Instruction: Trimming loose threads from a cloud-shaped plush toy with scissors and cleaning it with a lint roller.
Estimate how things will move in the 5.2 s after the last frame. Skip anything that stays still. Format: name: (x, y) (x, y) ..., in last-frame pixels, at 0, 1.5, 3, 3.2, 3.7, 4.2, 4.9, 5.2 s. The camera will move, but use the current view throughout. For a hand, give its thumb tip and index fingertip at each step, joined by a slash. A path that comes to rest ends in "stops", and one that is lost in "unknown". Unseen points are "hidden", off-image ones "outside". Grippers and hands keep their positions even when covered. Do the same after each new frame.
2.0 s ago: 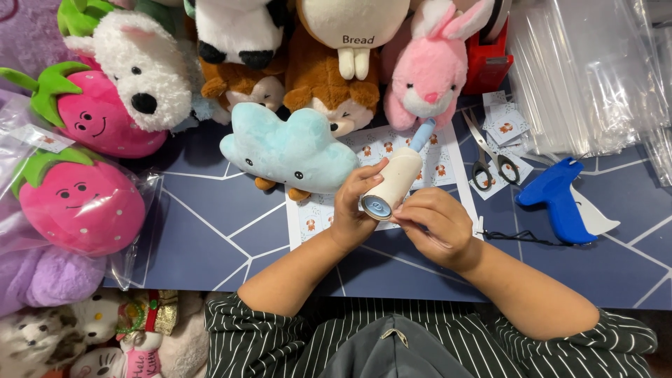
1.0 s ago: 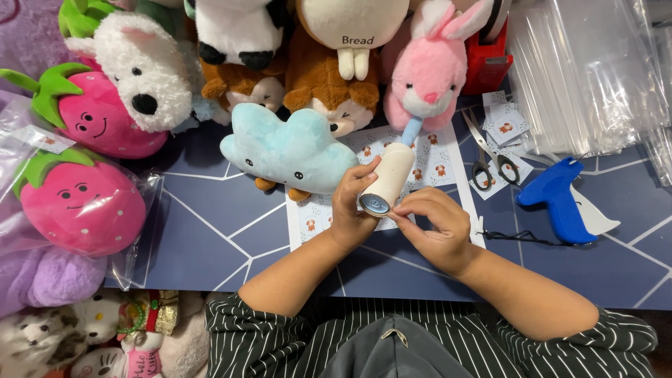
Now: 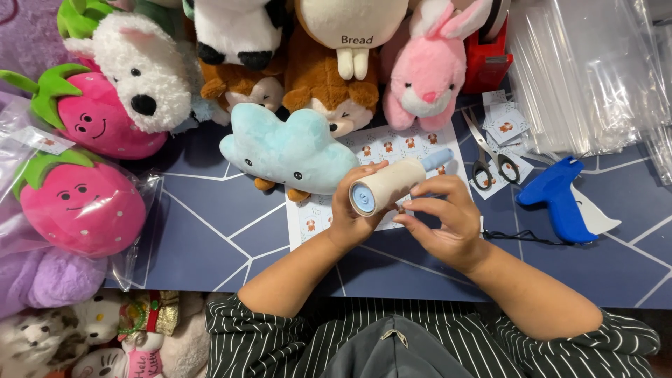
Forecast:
left hand: (399, 202)/(374, 175) (359, 171)/(357, 171) (358, 168)/(358, 169) (357, 168)/(359, 168) (357, 167)/(358, 166) (361, 165)/(361, 166) (361, 170)/(364, 174) (362, 169)/(365, 169)
right hand: (398, 212)/(408, 202) (405, 195)/(407, 155) (405, 193)/(403, 155) (404, 194)/(403, 155) (404, 192)/(403, 154) (407, 189)/(407, 151) (407, 196)/(404, 159) (409, 192)/(408, 155)

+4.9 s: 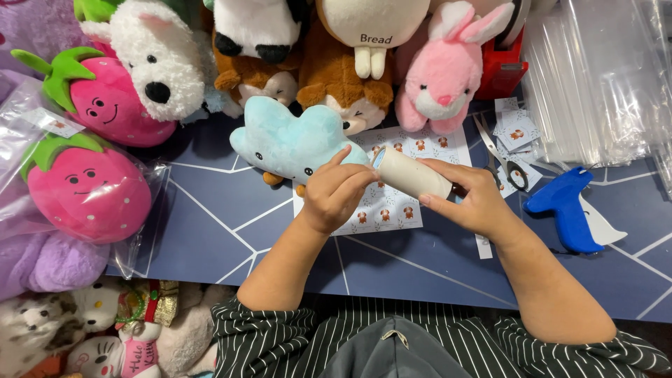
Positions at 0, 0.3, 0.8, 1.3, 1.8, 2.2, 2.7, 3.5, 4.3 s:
left hand: (375, 171)/(379, 175) (376, 170)/(379, 170) (376, 169)/(378, 172) (377, 170)/(379, 171) (375, 169)/(378, 173) (378, 173)/(377, 170) (373, 172)/(373, 171) (359, 168)/(361, 175) (372, 176)/(373, 172)

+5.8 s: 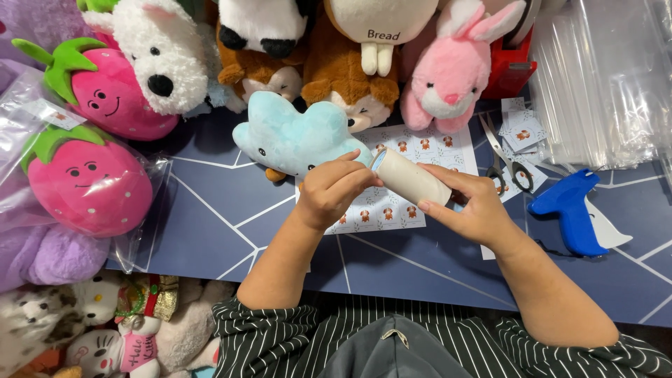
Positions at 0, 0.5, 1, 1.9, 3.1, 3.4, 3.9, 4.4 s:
left hand: (381, 175)/(377, 175) (383, 174)/(378, 175) (381, 173)/(377, 173) (381, 170)/(375, 174) (356, 160)/(358, 166) (352, 162)/(355, 167) (350, 169)/(353, 175) (367, 171)/(363, 167)
right hand: (419, 205)/(419, 166) (422, 203)/(423, 164) (422, 200)/(424, 162) (419, 201)/(418, 164) (415, 203)/(429, 157) (419, 202)/(438, 158) (415, 209)/(419, 177) (420, 207)/(420, 176)

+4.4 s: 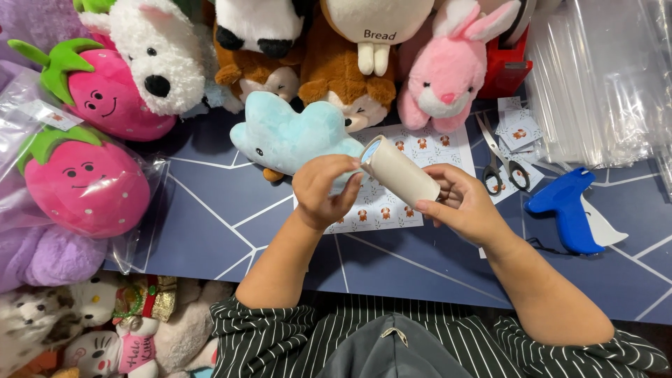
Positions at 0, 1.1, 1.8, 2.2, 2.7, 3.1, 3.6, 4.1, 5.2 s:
lint roller with light blue handle: (407, 178) (407, 183) (401, 193) (406, 175) (418, 176) (424, 170) (438, 161) (453, 146) (478, 124)
wide white adhesive lint sheet: hidden hidden hidden (369, 178) (383, 173) (386, 165) (400, 158) (412, 148) (431, 144)
left hand: (363, 170)/(359, 166) (359, 169)/(360, 173) (360, 201)/(365, 195) (367, 190)/(369, 195) (374, 195)/(376, 201) (369, 191)/(372, 197) (372, 191)/(377, 198) (366, 188)/(371, 196) (348, 187)/(356, 198)
right hand: (416, 205)/(416, 175) (411, 216)/(416, 175) (406, 224)/(412, 184) (412, 202)/(417, 156) (434, 196)/(419, 167) (427, 196)/(428, 162) (459, 158)/(429, 147) (460, 160)/(447, 152) (488, 139)/(477, 129)

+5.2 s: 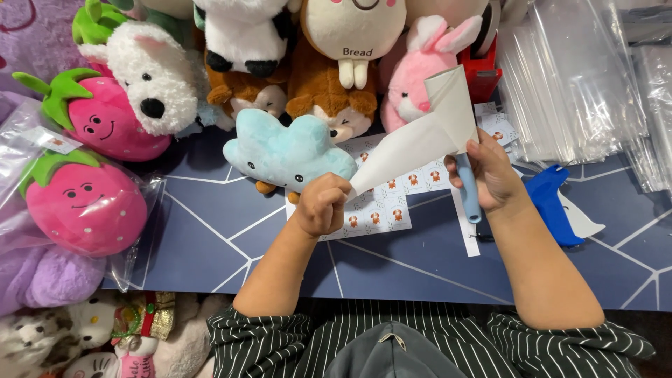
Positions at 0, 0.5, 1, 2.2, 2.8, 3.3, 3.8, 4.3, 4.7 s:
lint roller with light blue handle: (456, 128) (490, 113) (468, 121) (425, 156) (433, 159) (448, 151) (394, 189) (379, 178) (378, 176)
wide white adhesive lint sheet: (411, 147) (427, 149) (464, 154) (361, 208) (381, 207) (407, 181) (411, 183) stops
left hand: (335, 191)/(343, 201) (358, 182)/(363, 182) (358, 164)/(353, 146) (365, 181)/(360, 165) (396, 197)/(399, 180) (393, 188)/(395, 173) (383, 194)/(376, 166) (372, 183)/(356, 165) (373, 181)/(356, 162)
right hand: (465, 141)/(455, 132) (513, 113)/(480, 119) (492, 128)/(455, 129) (447, 158)/(433, 151) (450, 156)/(420, 176) (453, 156)/(436, 155) (415, 177)/(388, 197) (404, 198)/(407, 177) (404, 192)/(403, 186)

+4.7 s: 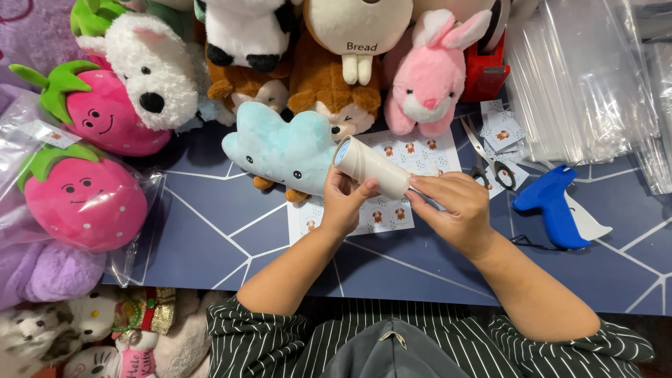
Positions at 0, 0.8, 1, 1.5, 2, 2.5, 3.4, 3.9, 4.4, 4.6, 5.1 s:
lint roller with light blue handle: (381, 174) (383, 175) (382, 175) (385, 176) (392, 175) (380, 169) (385, 162) (387, 170) (392, 169) (404, 169) (393, 161)
narrow white adhesive lint strip: hidden hidden hidden (417, 189) (422, 177) (400, 193) (415, 171) (435, 159) (458, 152) (470, 152) (512, 144)
left hand: (376, 179)/(359, 159) (384, 186)/(354, 156) (384, 186)/(354, 158) (381, 185)/(360, 163) (376, 181)/(364, 150) (412, 201)/(402, 186) (370, 184)/(389, 182) (357, 169)/(386, 207) (395, 193)/(392, 208) (402, 196)/(402, 199) (371, 183)/(390, 190)
right hand: (407, 191)/(407, 185) (419, 180)/(413, 178) (412, 182)/(412, 179) (424, 180)/(423, 185) (434, 172)/(430, 178) (424, 181)/(420, 184) (438, 173)/(435, 175) (469, 151)/(471, 148) (504, 139)/(505, 136) (519, 137)/(521, 132) (529, 143)/(531, 133)

